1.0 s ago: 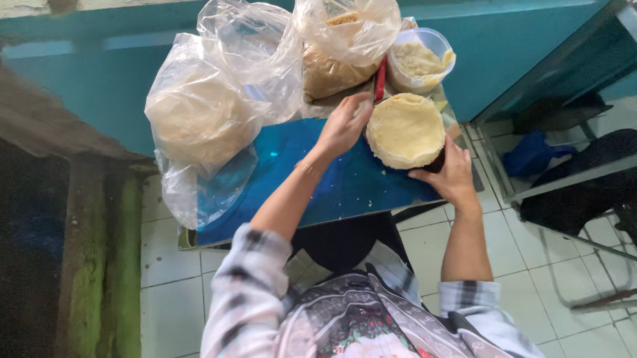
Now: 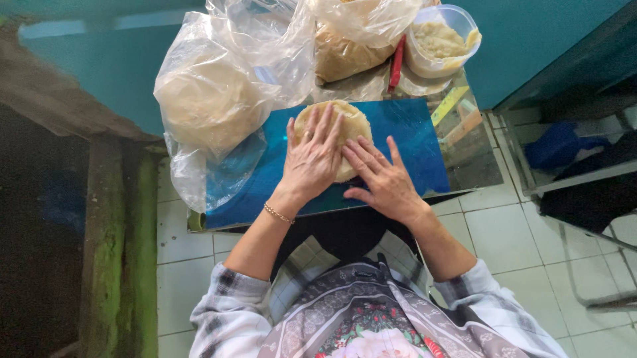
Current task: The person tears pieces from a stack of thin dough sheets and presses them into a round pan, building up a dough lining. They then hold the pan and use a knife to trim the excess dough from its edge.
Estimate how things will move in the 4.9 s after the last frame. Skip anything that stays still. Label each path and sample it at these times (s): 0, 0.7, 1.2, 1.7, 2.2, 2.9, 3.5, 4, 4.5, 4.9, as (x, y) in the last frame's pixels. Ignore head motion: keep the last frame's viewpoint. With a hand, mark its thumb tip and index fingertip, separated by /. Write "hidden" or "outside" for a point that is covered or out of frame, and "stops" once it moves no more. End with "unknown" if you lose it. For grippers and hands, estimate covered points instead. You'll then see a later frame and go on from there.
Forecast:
round dough-lined pan: (332, 139) (335, 141) (335, 141) (335, 141) (335, 141) (338, 160) (338, 160) (332, 160) stops
red-handled knife: (396, 68) (396, 68) (400, 46) (428, 123) (447, 141) (418, 159) (403, 162) (350, 162) (347, 171) (343, 171)
left hand: (340, 148)/(338, 116) (344, 154)/(340, 120) (342, 156)/(329, 122) (328, 167)/(303, 129) (304, 152)/(283, 132) (287, 131)/(296, 114) (317, 164)/(297, 124) (315, 186)/(302, 165) (305, 192)/(296, 177) (303, 174)/(304, 157)
right hand: (346, 194)/(350, 146) (372, 109)/(375, 96) (376, 77)/(397, 53) (453, 158)/(451, 135) (458, 179)/(440, 172) (378, 193)/(392, 174) (376, 192)/(391, 175) (380, 203)/(369, 173) (386, 218)/(361, 180) (388, 219)/(360, 180)

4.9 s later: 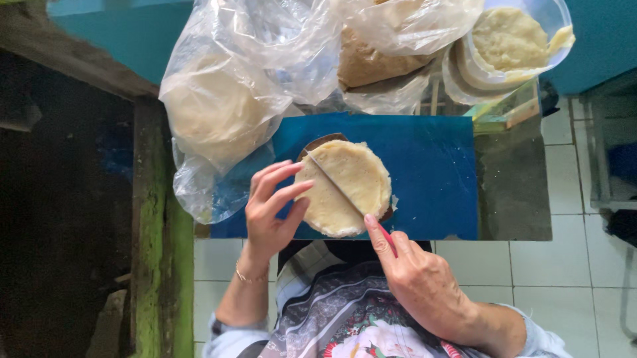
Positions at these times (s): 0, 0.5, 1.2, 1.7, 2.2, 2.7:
red-handled knife: (352, 205) (359, 211) (359, 203) (349, 191) (353, 198) (343, 183)
left hand: (309, 199)/(310, 183) (333, 201)/(352, 175) (331, 204)/(351, 160) (332, 208)/(352, 163) (330, 205)/(350, 159) (356, 202)/(371, 167)
right hand: (399, 257)/(372, 214) (399, 256)/(371, 211) (404, 255)/(372, 207) (381, 235)/(352, 188) (388, 243)/(364, 200) (379, 225)/(364, 192)

